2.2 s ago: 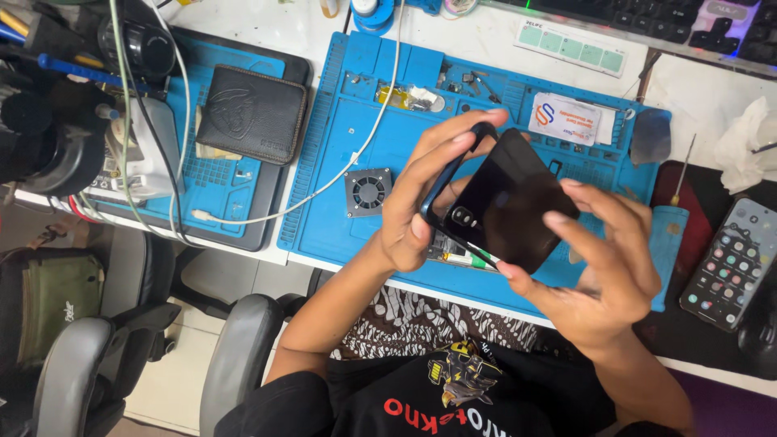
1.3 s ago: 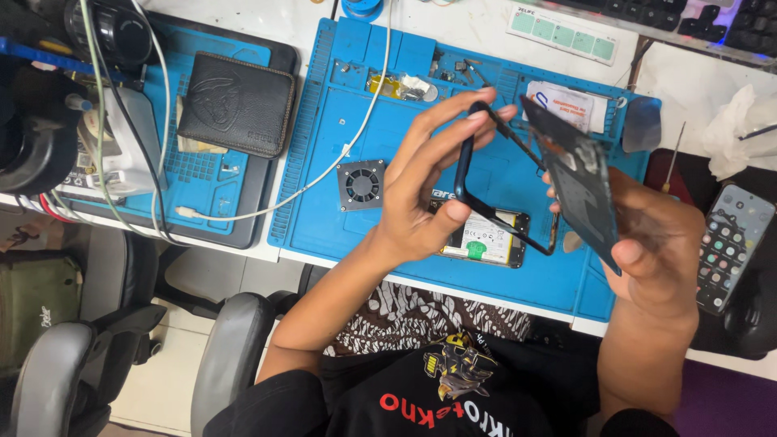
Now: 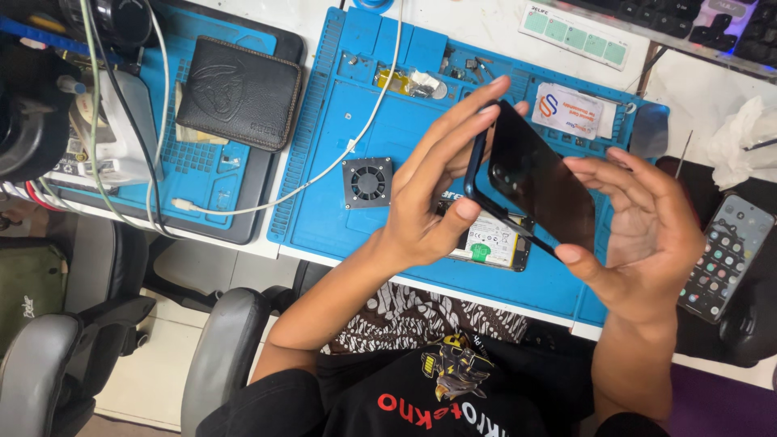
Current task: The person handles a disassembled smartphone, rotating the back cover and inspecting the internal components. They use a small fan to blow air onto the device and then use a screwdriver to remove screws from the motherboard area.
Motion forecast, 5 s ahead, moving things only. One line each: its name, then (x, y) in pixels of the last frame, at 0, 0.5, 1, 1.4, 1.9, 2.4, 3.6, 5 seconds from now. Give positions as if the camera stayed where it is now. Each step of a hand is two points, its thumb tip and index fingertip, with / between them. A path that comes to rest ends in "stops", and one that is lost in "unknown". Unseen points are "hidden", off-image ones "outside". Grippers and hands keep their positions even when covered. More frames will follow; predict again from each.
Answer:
black phone back cover: (540, 180) (529, 187) (527, 184) (522, 185) (528, 179) (528, 176) (538, 208) (567, 206)
dark blue phone frame: (516, 185) (519, 189) (519, 186) (517, 185) (525, 178) (528, 175) (539, 199) (566, 208)
left hand: (474, 207)/(492, 105) (462, 214)/(487, 110) (461, 216)/(490, 112) (459, 215)/(487, 116) (451, 197)/(474, 108) (458, 149)/(458, 122) (481, 174)/(484, 145) (505, 202)/(510, 202)
right hand: (557, 244)/(618, 153) (538, 253)/(614, 158) (524, 249)/(607, 158) (519, 246)/(608, 161) (513, 231)/(638, 172) (520, 213)/(617, 178) (594, 219)/(629, 215) (611, 234)/(662, 192)

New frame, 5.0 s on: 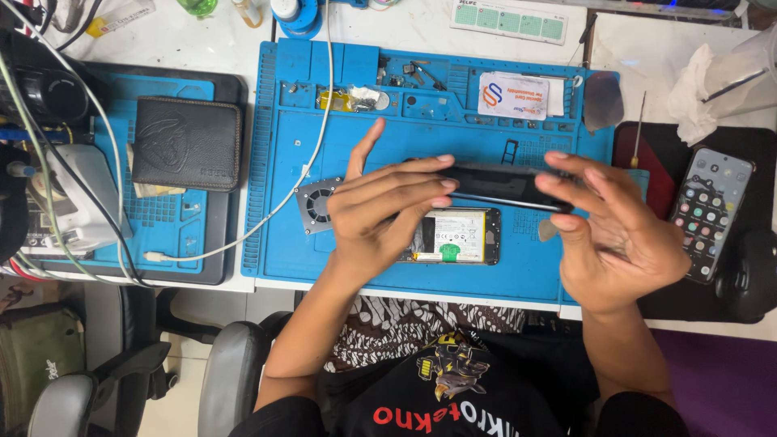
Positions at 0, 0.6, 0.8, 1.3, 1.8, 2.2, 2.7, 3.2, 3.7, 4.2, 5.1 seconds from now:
black phone back cover: (500, 188) (501, 189) (487, 204) (461, 231) (458, 216) (464, 221) (444, 187) (482, 226) (491, 250) (494, 241) (485, 245)
dark blue phone frame: (500, 191) (501, 187) (487, 201) (461, 231) (458, 216) (464, 218) (444, 184) (482, 220) (492, 237) (494, 231) (482, 239)
left hand: (443, 194)/(446, 194) (446, 188)/(454, 175) (452, 196)/(453, 176) (441, 192)/(442, 171) (427, 176)/(435, 163) (439, 185)/(443, 167) (382, 161)/(394, 151) (441, 203)/(432, 174) (409, 226)/(408, 226) (453, 236)/(460, 217) (442, 234)/(448, 224)
right hand: (549, 208)/(587, 157) (571, 188)/(590, 163) (550, 186)/(563, 166) (518, 185)/(517, 164) (492, 198)/(540, 128) (498, 205)/(538, 139) (491, 210)/(523, 158) (506, 227)/(551, 171) (558, 229)/(623, 193) (536, 218)/(569, 163) (523, 190)/(558, 132)

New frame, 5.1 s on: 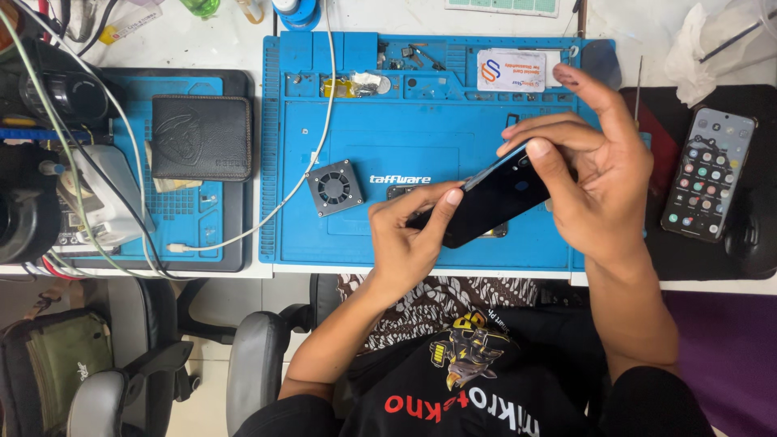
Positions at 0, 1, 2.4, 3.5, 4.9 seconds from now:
dark blue phone frame: (495, 191) (497, 184) (489, 196) (506, 203) (507, 196)
left hand: (456, 192)/(461, 182) (454, 201)/(454, 188) (458, 176)/(443, 137) (467, 192)/(468, 170) (433, 206)/(440, 131)
right hand: (531, 137)/(562, 78) (548, 174)/(608, 108) (546, 198)/(659, 133) (567, 176)/(638, 102) (550, 215)/(595, 192)

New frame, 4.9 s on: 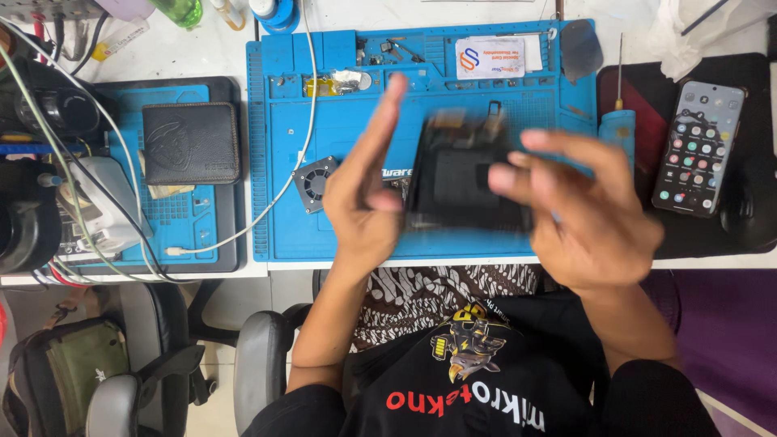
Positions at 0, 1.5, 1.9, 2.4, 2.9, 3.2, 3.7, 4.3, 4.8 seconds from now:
black phone back cover: (464, 172) (444, 175) (449, 175) (455, 177) (432, 134) (469, 97) (409, 139) (415, 137) (407, 131)
dark blue phone frame: (464, 172) (444, 175) (449, 175) (455, 177) (432, 134) (469, 97) (409, 139) (415, 137) (407, 131)
left hand: (386, 186)/(392, 112) (400, 168)/(406, 172) (396, 169)/(410, 154) (388, 146)/(407, 131) (363, 114)/(394, 118) (362, 115)/(359, 80) (357, 177)/(342, 133) (357, 171)/(375, 95) (362, 160)/(376, 90)
right hand: (512, 190)/(541, 160) (494, 190)/(521, 133) (499, 187)/(520, 102) (498, 168)/(502, 97) (493, 174)/(491, 116) (538, 94)/(535, 51) (436, 91)/(435, 46) (452, 168)/(437, 70) (441, 163)/(428, 61)

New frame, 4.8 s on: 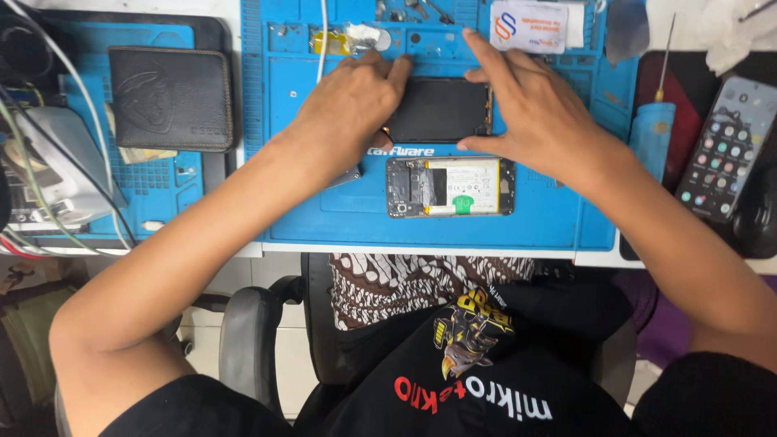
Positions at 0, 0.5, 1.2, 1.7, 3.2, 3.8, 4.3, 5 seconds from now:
left hand: (378, 139)/(403, 59) (378, 140)/(391, 73) (400, 149)/(428, 52) (373, 144)/(413, 43) (402, 146)/(430, 45) (424, 227)/(426, 150) (431, 244)/(428, 166) (352, 196)/(339, 128)
right hand: (466, 149)/(471, 30) (466, 147)/(471, 34) (461, 154)/(468, 32) (463, 157)/(482, 33) (477, 126)/(490, 79) (552, 179)/(559, 180) (668, 168)/(696, 173) outside

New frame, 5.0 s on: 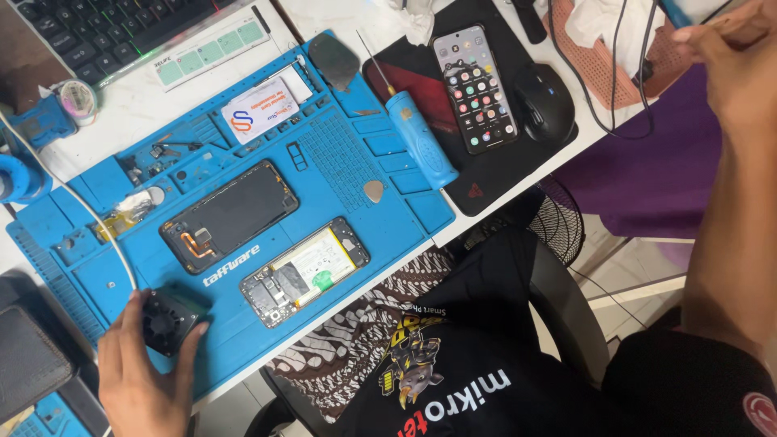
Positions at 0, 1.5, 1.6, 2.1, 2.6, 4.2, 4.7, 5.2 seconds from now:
small square grey fan: (170, 320) (163, 318) (163, 319) (159, 324) (159, 320) (196, 378) (125, 436) (142, 388)
red and white handled tool: hidden (622, 49) (622, 49) (638, 43) (666, 21) hidden hidden hidden
left hand: (204, 326)/(134, 291) (191, 324)/(133, 293) (191, 323)/(134, 292) (187, 324)/(131, 294) (185, 323)/(131, 295) (245, 367)/(193, 337) (202, 391)/(128, 378) (204, 362)/(113, 338)
right hand: (703, 34)/(706, 40) (636, 62)/(641, 27) (634, 72)/(637, 36) (633, 69)/(642, 38) (652, 42)/(668, 17) unknown

